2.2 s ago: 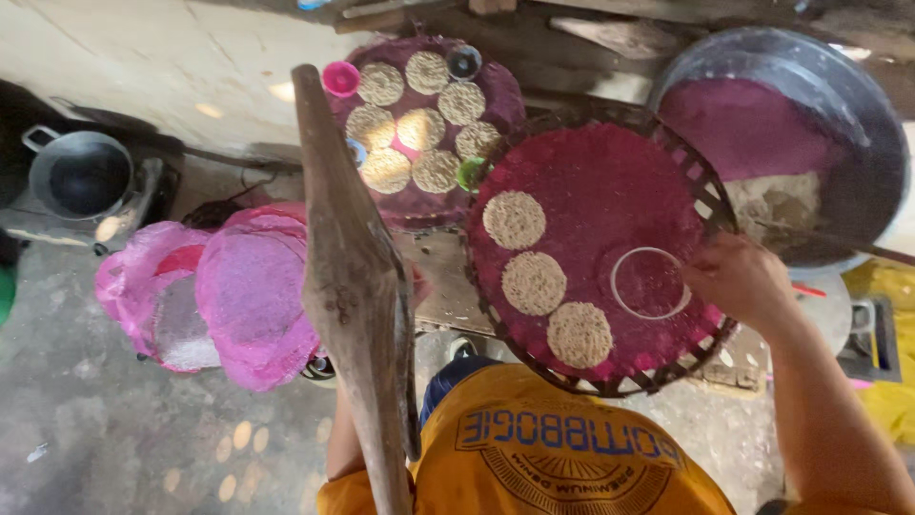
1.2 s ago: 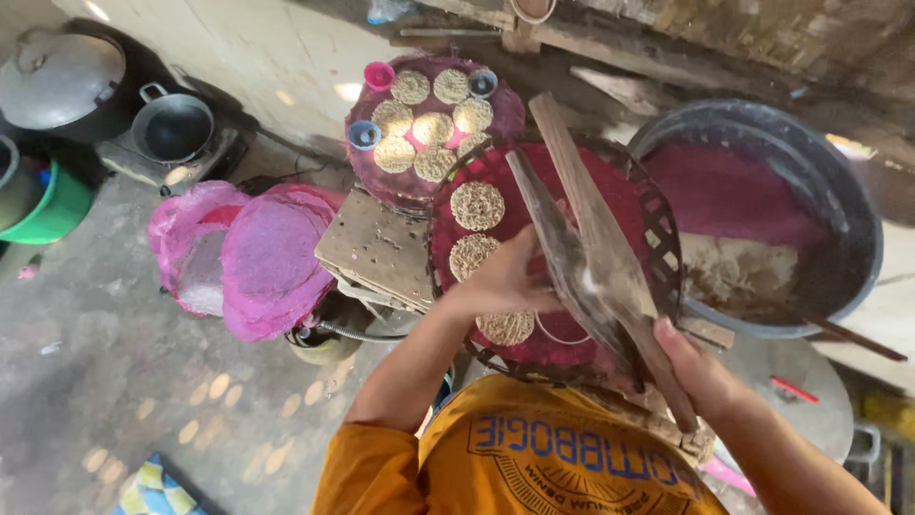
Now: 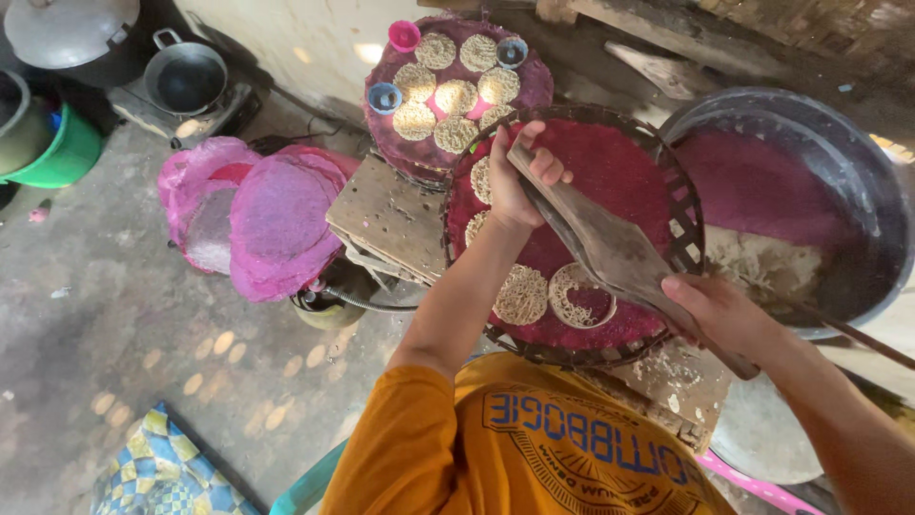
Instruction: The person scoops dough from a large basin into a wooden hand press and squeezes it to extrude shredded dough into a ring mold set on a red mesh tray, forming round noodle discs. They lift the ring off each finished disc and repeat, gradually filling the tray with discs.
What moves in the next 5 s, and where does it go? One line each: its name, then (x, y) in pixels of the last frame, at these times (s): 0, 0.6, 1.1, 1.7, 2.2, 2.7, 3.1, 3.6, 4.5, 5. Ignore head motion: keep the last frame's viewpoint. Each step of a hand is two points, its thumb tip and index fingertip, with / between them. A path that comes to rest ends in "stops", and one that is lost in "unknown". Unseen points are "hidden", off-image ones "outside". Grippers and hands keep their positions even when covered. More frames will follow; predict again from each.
wooden press half with metal barrel: (598, 266) (589, 274) hidden hidden hidden (827, 252) (856, 332) outside (875, 216) outside
wooden press half with white plunger: (618, 255) (609, 269) (541, 229) (495, 258) (514, 260) outside outside outside outside outside
long wooden spatula: (851, 332) (851, 332) (851, 332) (851, 332) (851, 332) hidden hidden hidden outside outside
left hand: (498, 123)/(541, 121) (496, 133)/(537, 143) (568, 258)/(558, 218) (525, 279)/(496, 214) (547, 288)/(519, 225) (790, 288)/(784, 255) (802, 340)/(805, 324) outside (894, 181)/(858, 163) outside
right hand: (666, 281)/(667, 318) (654, 305)/(645, 321) (597, 293)/(576, 273) (609, 300)/(579, 286) (622, 312)/(592, 296) (913, 252)/outside outside outside outside outside

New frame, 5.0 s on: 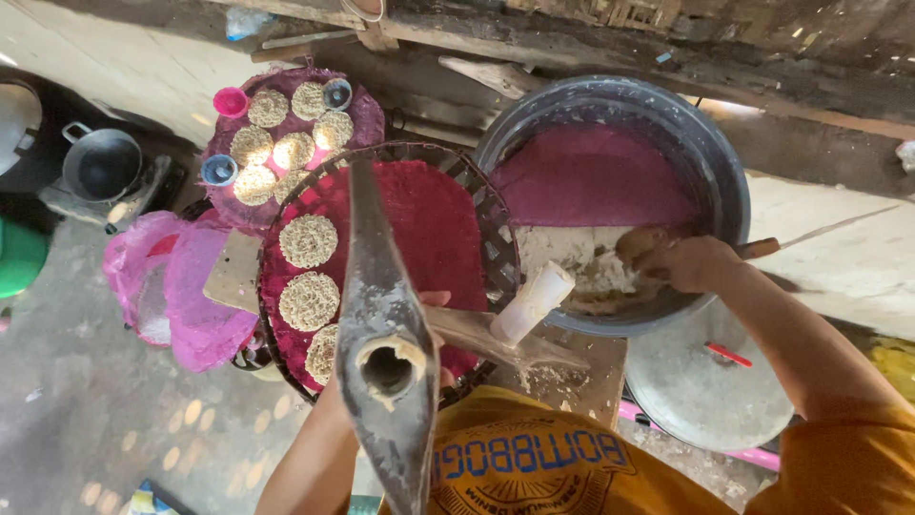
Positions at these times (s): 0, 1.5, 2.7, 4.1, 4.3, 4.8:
wooden press half with metal barrel: (387, 369) (551, 254) (530, 251) (573, 253) (538, 238) (538, 250)
wooden press half with white plunger: (503, 338) (566, 349) (555, 351) (601, 343) (571, 326) (567, 342)
long wooden spatula: (708, 257) (743, 262) (735, 261) (646, 275) (685, 284) (662, 272)
left hand: (406, 348)/(421, 310) (550, 266)/(536, 247) (539, 261)/(537, 227) (553, 258)/(543, 222) (542, 242)/(524, 212) (540, 252)/(534, 226)
right hand: (662, 274)/(636, 270) (775, 320)/(834, 305) (706, 301)/(730, 264) (624, 301)/(621, 283) (668, 309)/(677, 289) (633, 302)/(645, 286)

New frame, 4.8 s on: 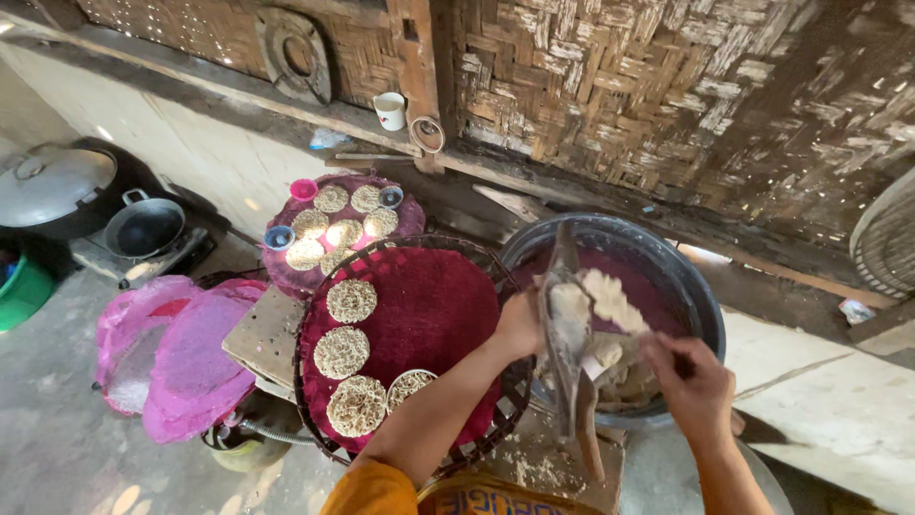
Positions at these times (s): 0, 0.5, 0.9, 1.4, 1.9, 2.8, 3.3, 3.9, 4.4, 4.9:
white ring mold: (413, 393) (413, 393) (413, 393) (413, 393) (413, 393) (413, 393) (413, 393) (413, 393) (413, 393) (398, 407)
wooden press half with metal barrel: (566, 315) (432, 304) (337, 382) (330, 436) (303, 404) (284, 379) (307, 379) (299, 374) (287, 338) (160, 402)
wooden press half with white plunger: (586, 393) (504, 400) (434, 448) (377, 395) (282, 381) (323, 339) (339, 351) (327, 349) (328, 323) (95, 412)
long wooden spatula: (661, 351) (695, 408) hidden hidden hidden hidden hidden hidden (544, 413) (544, 413)
left hand: (569, 315)/(563, 298) (459, 321)/(469, 295) (348, 422)/(377, 358) (332, 453)/(333, 408) (310, 422)/(307, 385) (206, 284)/(228, 255) (214, 298)/(224, 296) (197, 281)/(214, 282) (308, 352)/(304, 317) (135, 390)/(184, 354)
right hand: (641, 357)/(650, 346) (651, 392)/(667, 388) (498, 442)/(402, 432) (364, 425)/(363, 364) (295, 477)/(267, 401) (366, 370)/(363, 392) (387, 388)/(407, 404) (382, 395)/(401, 395) (336, 361)/(328, 354) (367, 371)/(382, 371)

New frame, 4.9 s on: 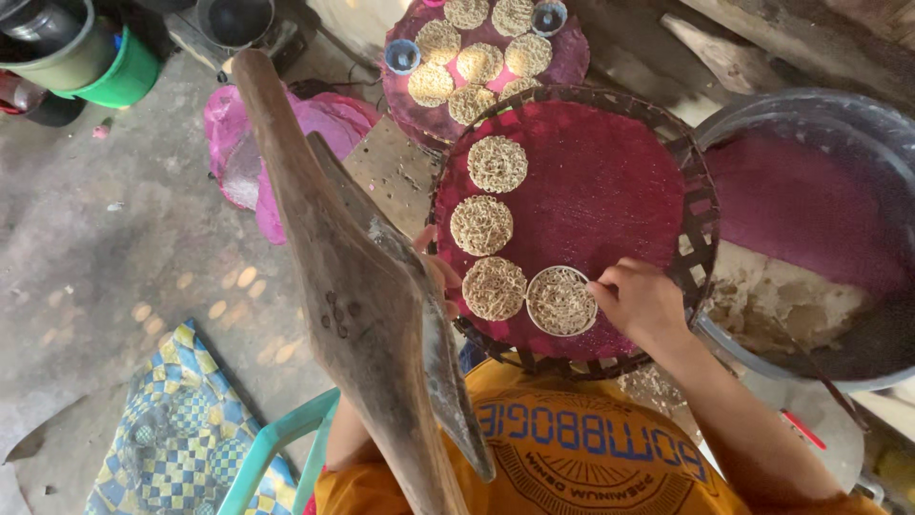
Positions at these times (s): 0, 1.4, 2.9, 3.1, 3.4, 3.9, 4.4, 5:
white ring mold: (562, 300) (543, 229) (516, 237) (516, 237) (516, 237) (516, 237) (516, 237) (538, 236)
wooden press half with metal barrel: (422, 308) (432, 315) (540, 225) (526, 212) (542, 202) (533, 225) (532, 207) (417, 312)
wooden press half with white plunger: (357, 308) (365, 279) (587, 205) (564, 191) (577, 183) (555, 208) (578, 188) (362, 283)
left hand: (400, 292)/(435, 247) (365, 264)/(400, 213) (396, 64)/(444, 78) (373, 41)/(424, 57) (403, 39)/(445, 60) (389, 74)/(433, 94) (418, 115)/(483, 87) (409, 264)/(398, 214)
right hand: (591, 285)/(605, 287) (568, 217)/(578, 216) (642, 220)/(613, 259) (620, 209)/(603, 258) (644, 202)/(637, 243) (616, 238)/(613, 259) (626, 260)/(607, 262) (563, 234)/(579, 236)

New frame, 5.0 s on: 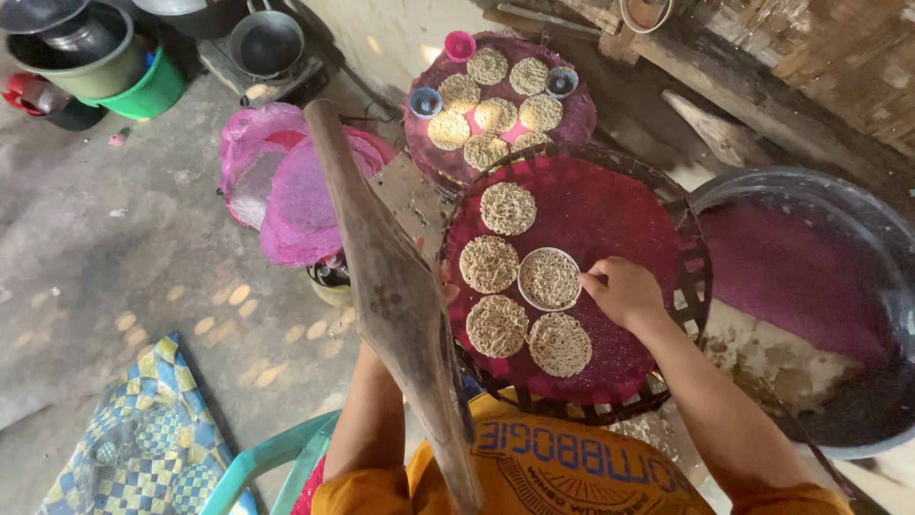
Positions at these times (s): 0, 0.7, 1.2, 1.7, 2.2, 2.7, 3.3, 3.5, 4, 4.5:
white ring mold: (550, 279) (624, 348) stops
wooden press half with metal barrel: (446, 336) (467, 392) (581, 388) (688, 384) (675, 371) (663, 339) (695, 350) (732, 363) outside (784, 403)
wooden press half with white plunger: (396, 303) (415, 343) (531, 347) (730, 383) (705, 364) (694, 337) (730, 351) (787, 356) outside outside
left hand: (445, 290)/(436, 243) (471, 336)/(465, 291) (558, 354)/(536, 316) (605, 173)/(694, 191) (588, 207)/(641, 216) (602, 170)/(657, 194) (691, 288)/(689, 307) (731, 362)/(695, 344) outside (754, 442)/(786, 399)
right hand: (579, 277)/(592, 282) (664, 355)/(672, 355) (699, 410)/(683, 368) (788, 428)/(733, 456) (759, 405)/(748, 449) (730, 388)/(728, 407) (770, 418)/(752, 443) (825, 446)/(790, 450) outside outside

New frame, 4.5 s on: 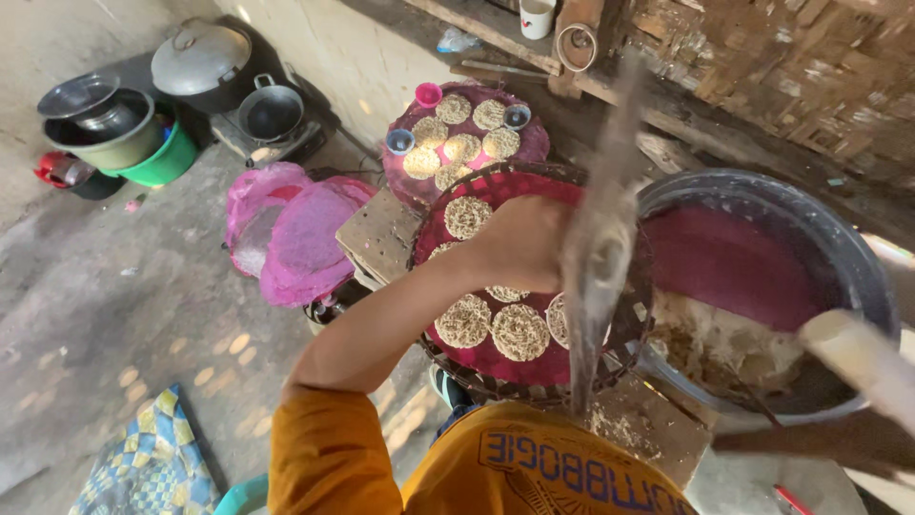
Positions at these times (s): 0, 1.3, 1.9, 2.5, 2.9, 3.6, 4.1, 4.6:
wooden press half with metal barrel: (600, 257) (538, 188) (594, 208) (571, 253) (693, 281) (746, 303) (765, 306) (723, 252)
wooden press half with white plunger: (875, 422) (661, 218) (705, 237) (662, 289) (715, 342) (730, 383) (722, 365) (731, 349)
long wooden spatula: (758, 401) (847, 315) (883, 330) (847, 369) outside outside outside outside
left hand: (584, 291)/(604, 257) (586, 216)/(581, 191) (640, 236)/(636, 210) (605, 280)/(611, 252) (691, 300)/(695, 283) (744, 307)/(736, 292) (762, 314)/(754, 286) (745, 268)/(745, 243)
right hand: (839, 344)/(850, 333) (844, 317)/(847, 320) (854, 333)/(844, 324) (808, 362)/(816, 366) outside/(911, 365) outside/(903, 323) (872, 337)/(896, 324) outside

